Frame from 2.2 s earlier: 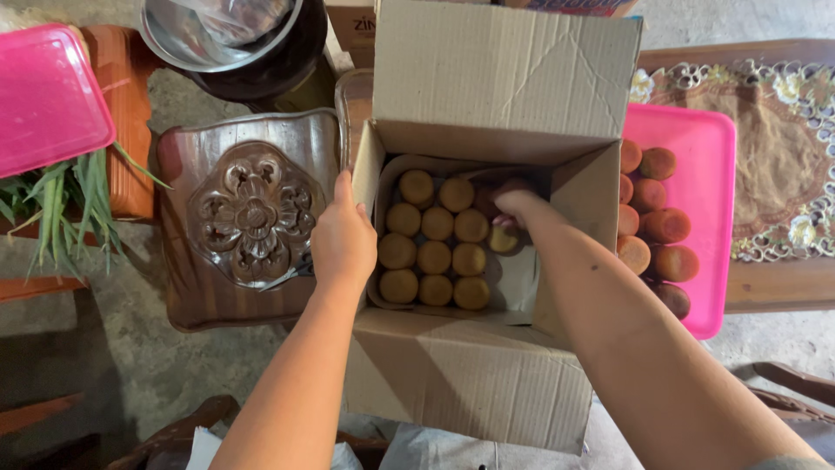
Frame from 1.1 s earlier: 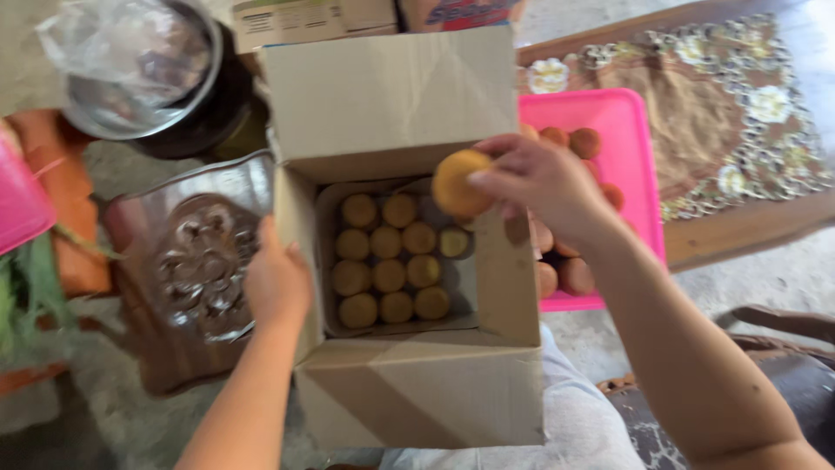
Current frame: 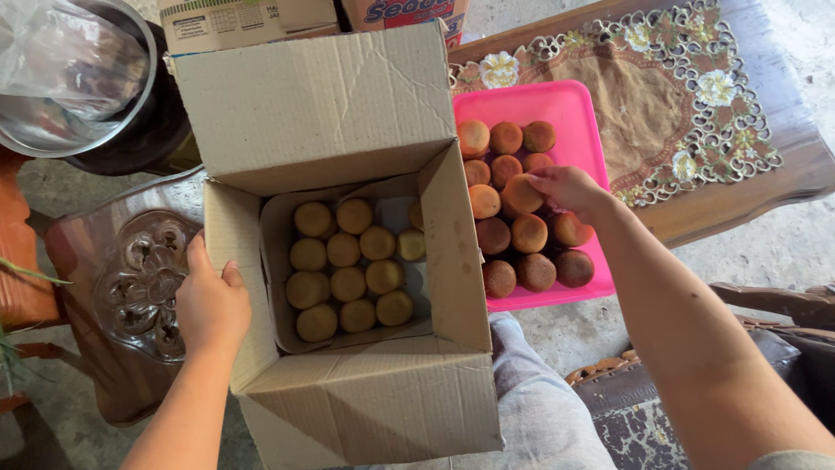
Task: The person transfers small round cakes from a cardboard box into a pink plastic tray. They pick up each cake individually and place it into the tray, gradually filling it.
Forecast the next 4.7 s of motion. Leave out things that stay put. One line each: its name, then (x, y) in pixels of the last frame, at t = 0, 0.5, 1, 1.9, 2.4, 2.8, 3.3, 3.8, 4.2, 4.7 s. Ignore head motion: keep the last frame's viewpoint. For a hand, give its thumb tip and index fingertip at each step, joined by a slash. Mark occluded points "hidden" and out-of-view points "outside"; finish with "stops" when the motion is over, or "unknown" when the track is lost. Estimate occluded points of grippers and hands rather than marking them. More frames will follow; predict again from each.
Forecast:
round golden cake: (377, 243) (377, 243) (377, 243) (377, 243) (377, 243) (376, 248) (370, 249) (341, 235) (363, 208) (528, 128)
right hand: (532, 176)/(525, 178) (522, 184)/(513, 184) (517, 190)/(514, 181) (419, 149)/(416, 139) (382, 243)/(399, 236) (378, 248)/(391, 232) (372, 251)/(381, 238) (339, 245)/(350, 217) (367, 217)/(381, 183) (533, 122)/(533, 120)

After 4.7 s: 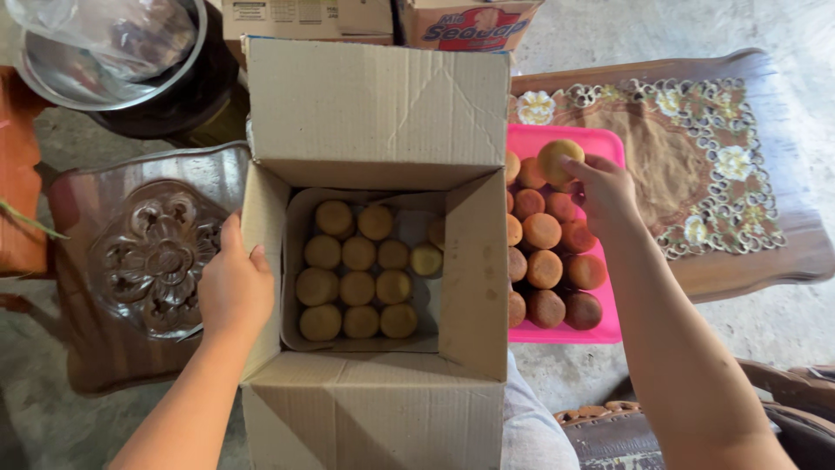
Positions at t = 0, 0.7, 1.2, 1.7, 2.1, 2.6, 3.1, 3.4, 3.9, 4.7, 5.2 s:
round golden cake: (560, 162) (538, 170) (532, 172) (525, 173) stops
round golden cake: (374, 222) (374, 222) (374, 222) (374, 222) (374, 222) (374, 222) (365, 228) (362, 227) (349, 223) (546, 161) (562, 178)
right hand: (565, 156)/(564, 154) (542, 166)/(553, 164) (536, 167)/(544, 168) (543, 165)/(556, 164) (440, 158)/(442, 153) (381, 233)/(398, 241) (373, 230)/(383, 213) (366, 230)/(378, 213) (349, 224)/(363, 204) (566, 164)/(565, 160) (567, 176)/(570, 181)

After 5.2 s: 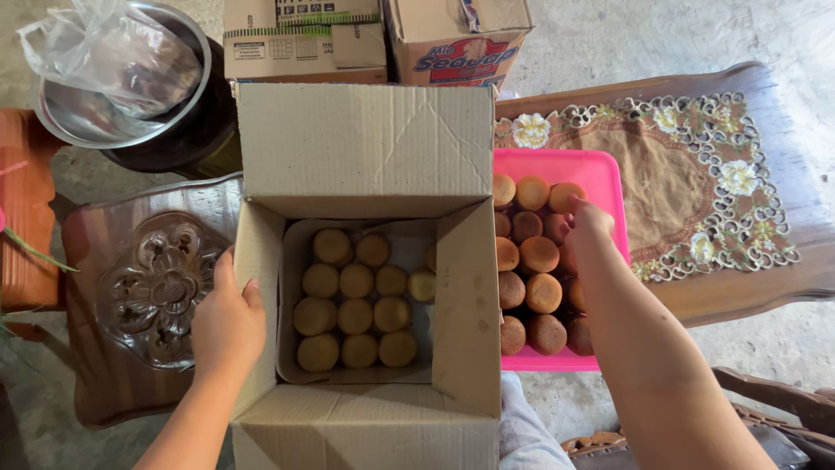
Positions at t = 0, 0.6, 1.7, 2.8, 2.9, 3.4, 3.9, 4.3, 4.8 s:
round golden cake: (391, 313) (391, 313) (391, 313) (391, 313) (391, 313) (384, 316) (381, 313) (364, 254) (583, 182)
right hand: (572, 196)/(575, 200) (564, 194)/(570, 193) (421, 209)/(421, 192) (385, 306)/(400, 287) (388, 312)/(405, 298) (390, 319)/(395, 306) (375, 310)/(386, 303) (367, 266)/(376, 235) (594, 182)/(595, 177)

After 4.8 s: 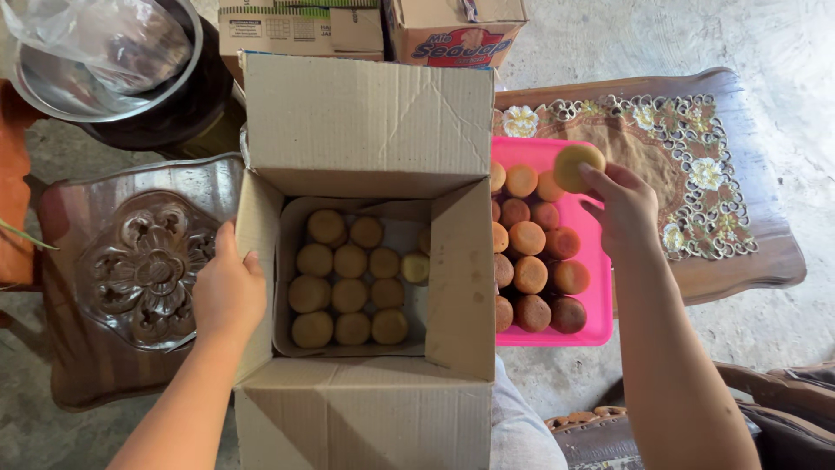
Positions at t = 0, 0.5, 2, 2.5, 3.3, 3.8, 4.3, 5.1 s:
round golden cake: (578, 167) (587, 196) hidden hidden hidden hidden hidden hidden
round golden cake: (389, 326) (389, 326) (389, 326) (389, 326) (388, 332) (387, 328) (456, 191) (523, 206)
right hand: (589, 167)/(589, 163) (586, 197)/(604, 198) (509, 193)/(516, 188) (376, 295)/(390, 283) (398, 319)/(395, 317) (391, 317)/(394, 314) (478, 199)/(468, 187) (529, 207)/(535, 208)

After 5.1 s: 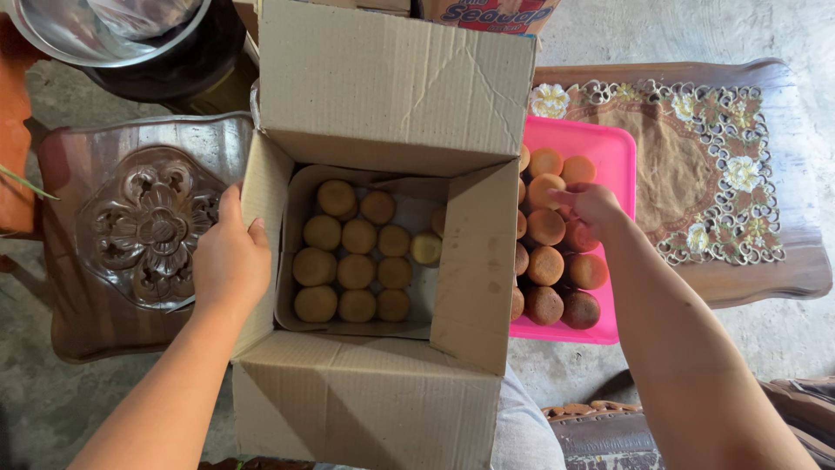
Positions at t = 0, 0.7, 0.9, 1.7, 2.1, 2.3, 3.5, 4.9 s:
round golden cake: (359, 236) (359, 236) (359, 236) (359, 236) (354, 234) (352, 229) (579, 196) (571, 207)
right hand: (551, 193)/(557, 195) (549, 195)/(558, 196) (561, 156)/(571, 152) (380, 238)/(385, 237) (358, 237)/(375, 228) (361, 232)/(367, 209) (585, 193)/(592, 198) (566, 225)/(589, 204)

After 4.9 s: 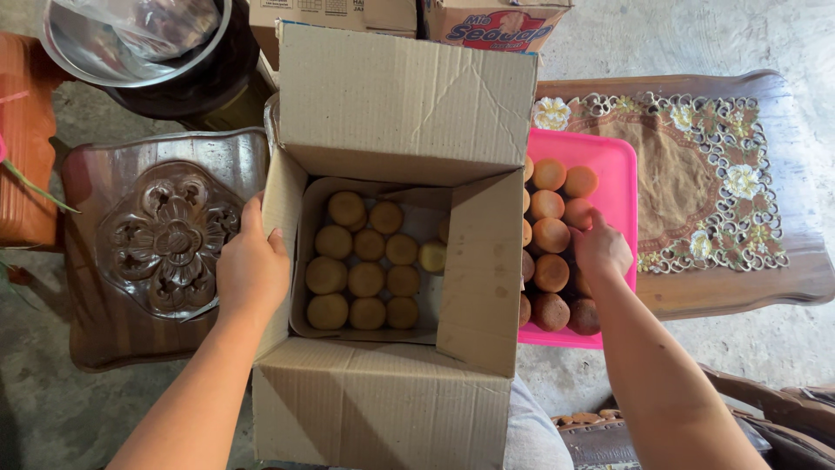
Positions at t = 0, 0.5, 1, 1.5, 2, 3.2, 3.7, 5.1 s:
round golden cake: (325, 275) (325, 275) (325, 275) (315, 278) (327, 259) (527, 163) (524, 160) hidden
right hand: (570, 232)/(593, 211) (588, 171)/(601, 156) (327, 285)/(330, 270) (311, 291)/(323, 260) (325, 263)/(341, 239) (525, 162)/(525, 168) (522, 161)/(530, 164) (368, 289)/(381, 280)

